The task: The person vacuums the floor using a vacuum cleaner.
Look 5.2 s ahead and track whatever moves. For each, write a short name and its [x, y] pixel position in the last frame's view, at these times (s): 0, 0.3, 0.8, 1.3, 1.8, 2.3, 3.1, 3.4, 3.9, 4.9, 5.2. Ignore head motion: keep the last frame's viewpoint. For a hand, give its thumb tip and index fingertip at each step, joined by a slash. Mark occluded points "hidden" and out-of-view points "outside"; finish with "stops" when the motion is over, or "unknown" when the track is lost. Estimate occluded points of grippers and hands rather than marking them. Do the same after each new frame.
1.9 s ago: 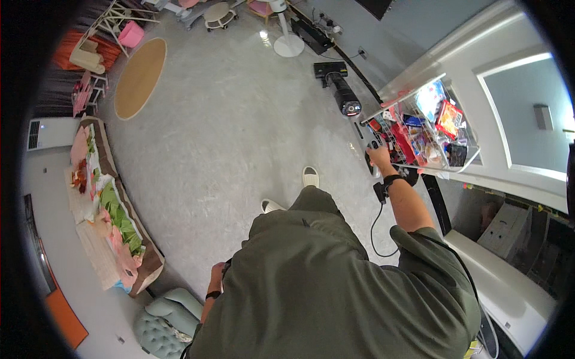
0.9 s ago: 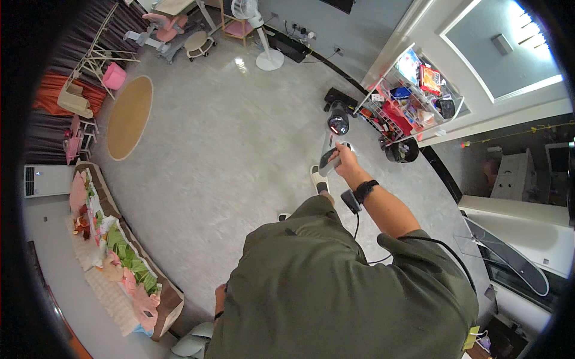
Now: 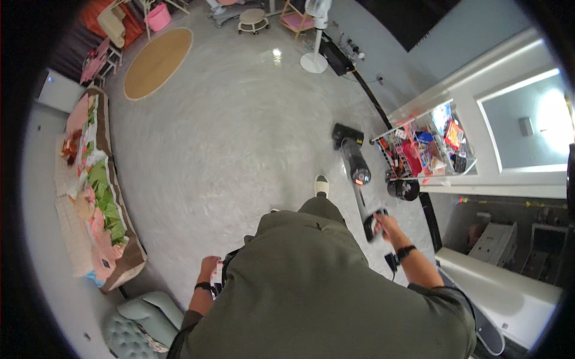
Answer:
black and gray upright vacuum cleaner: [358, 168] [360, 182] [337, 122] [287, 64] [294, 89] [330, 164] [279, 92] [241, 60] [250, 97] [272, 166] [248, 115]
left hand: [219, 257]/[220, 258] [230, 249]/[232, 250] [262, 264]/[264, 266] [306, 312]/[303, 311] [303, 308]/[305, 309] [241, 275]/[245, 274] [228, 272]/[231, 272] [217, 281]/[221, 281] [207, 271]/[211, 273] [194, 272]/[197, 273] [183, 265]/[187, 266]
right hand: [375, 214]/[378, 218] [395, 230]/[402, 233] [381, 161]/[388, 159] [314, 84]/[314, 84] [326, 129]/[326, 128] [376, 212]/[381, 215] [321, 123]/[326, 126] [266, 73]/[269, 76] [286, 132]/[292, 135] [325, 214]/[336, 216] [291, 151]/[302, 150]

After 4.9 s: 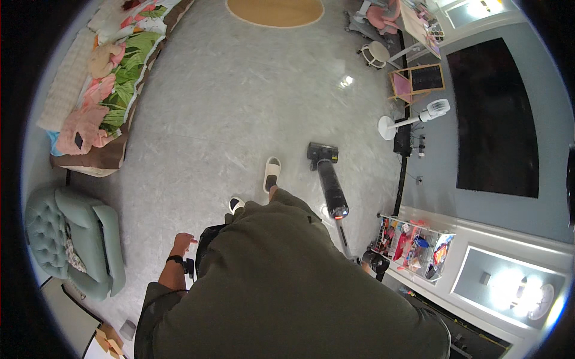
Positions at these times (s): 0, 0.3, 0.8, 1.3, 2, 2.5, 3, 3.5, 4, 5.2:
black and gray upright vacuum cleaner: [334, 197] [342, 141] [346, 81] [325, 142] [306, 221] [305, 140] [299, 61] [272, 106] [251, 197] [258, 46]
left hand: [193, 236]/[193, 237] [192, 226]/[194, 228] [181, 234]/[184, 236] [176, 208]/[178, 212] [165, 206]/[167, 208] [156, 198]/[158, 201] [137, 222]/[140, 223] [130, 195]/[133, 197] [128, 167]/[130, 171] [111, 211]/[112, 212]
right hand: [353, 261]/[358, 265] [355, 197]/[360, 201] [356, 120]/[357, 122] [334, 207]/[336, 209] [318, 299]/[323, 299] [319, 208]/[323, 208] [311, 95]/[312, 98] [286, 169]/[290, 176] [254, 284]/[260, 290] [263, 78]/[266, 81]

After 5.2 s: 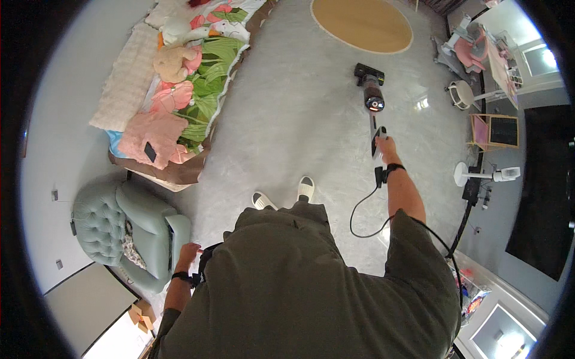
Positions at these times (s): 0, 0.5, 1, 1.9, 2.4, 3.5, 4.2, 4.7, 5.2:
black and gray upright vacuum cleaner: [374, 98] [345, 137] [314, 225] [324, 123] [313, 78] [270, 217] [281, 91] [260, 73] [229, 161]
left hand: [200, 245]/[200, 244] [193, 232]/[193, 231] [184, 192]/[186, 194] [176, 204]/[177, 206] [166, 218]/[169, 219] [163, 168]/[165, 171] [149, 193]/[150, 196] [146, 214]/[148, 217] [150, 161]/[151, 162]
right hand: [377, 138]/[379, 141] [341, 205]/[345, 204] [302, 303]/[307, 302] [330, 191]/[335, 193] [322, 123]/[324, 125] [255, 301]/[261, 300] [283, 150]/[291, 150] [257, 117]/[264, 118] [213, 232]/[218, 238]

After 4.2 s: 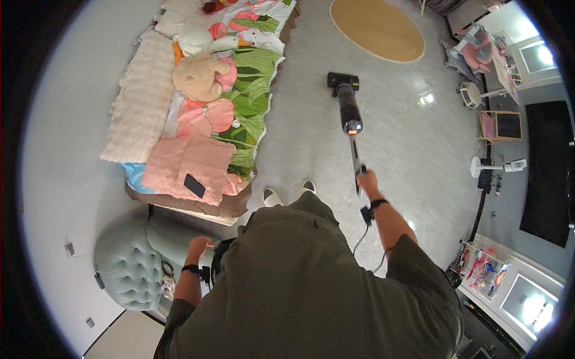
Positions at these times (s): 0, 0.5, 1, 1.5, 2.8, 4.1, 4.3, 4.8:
black and gray upright vacuum cleaner: [350, 116] [337, 99] [312, 192] [312, 235] [298, 83] [277, 233] [274, 223] [270, 164]
left hand: [208, 237]/[209, 240] [207, 260]/[208, 262] [195, 196]/[196, 198] [210, 207]/[207, 206] [293, 140]/[286, 144] [266, 306]/[265, 309] [262, 298]/[261, 301] [244, 239]/[244, 245]
right hand: [359, 174]/[364, 174] [338, 145]/[343, 145] [312, 266]/[315, 270] [326, 317]/[327, 314] [331, 204]/[335, 198] [396, 266]/[394, 265] [400, 263]/[397, 263] [387, 265]/[384, 264]

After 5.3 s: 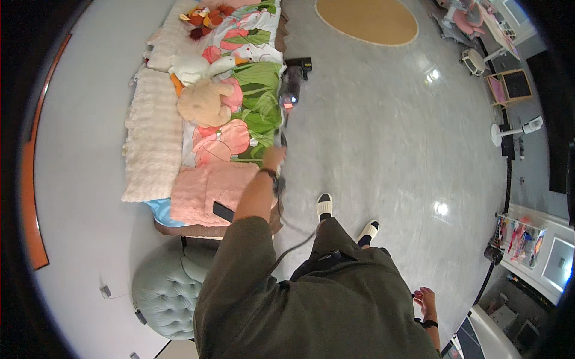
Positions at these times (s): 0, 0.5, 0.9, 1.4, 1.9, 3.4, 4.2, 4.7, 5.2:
black and gray upright vacuum cleaner: [290, 92] [294, 127] [292, 221] [297, 288] [293, 263] [320, 315] [336, 286] [350, 274] [330, 304]
left hand: [282, 149]/[278, 155] [277, 191]/[274, 199] [274, 294]/[270, 297] [287, 353]/[284, 355] [271, 322]/[265, 323] outside [324, 333]/[318, 333] [346, 307]/[341, 306] [318, 349]/[312, 347]
right hand: [422, 285]/[420, 284] [425, 282]/[422, 281] [434, 268]/[432, 267] [428, 271]/[427, 270] [414, 301]/[413, 300] [425, 308]/[423, 307] [427, 318]/[425, 315] [421, 333]/[420, 329] [399, 333]/[399, 329]

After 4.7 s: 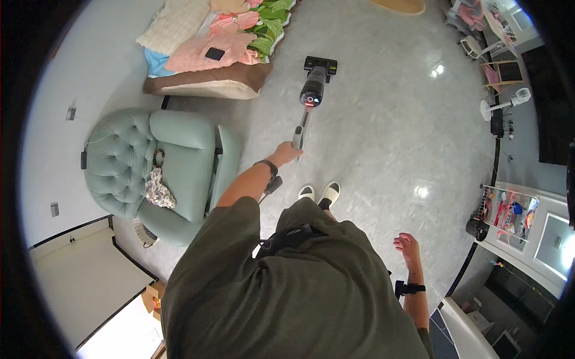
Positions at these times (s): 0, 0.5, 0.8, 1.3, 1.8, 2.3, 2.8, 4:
black and gray upright vacuum cleaner: [313, 92] [282, 154] [274, 198] [299, 198] [316, 177] [291, 179] [258, 158] [301, 164]
left hand: [300, 151]/[295, 153] [250, 232]/[243, 230] [255, 280]/[250, 280] [318, 268]/[315, 273] [356, 217]/[352, 212] [297, 214]/[298, 205] [296, 284]/[296, 285] [425, 263]/[425, 260]
right hand: [402, 236]/[400, 234] [370, 207]/[369, 204] [365, 187]/[363, 182] [380, 188]/[376, 184] [352, 214]/[346, 209] [302, 158]/[306, 163] [219, 79]/[226, 83] [245, 110]/[248, 105]

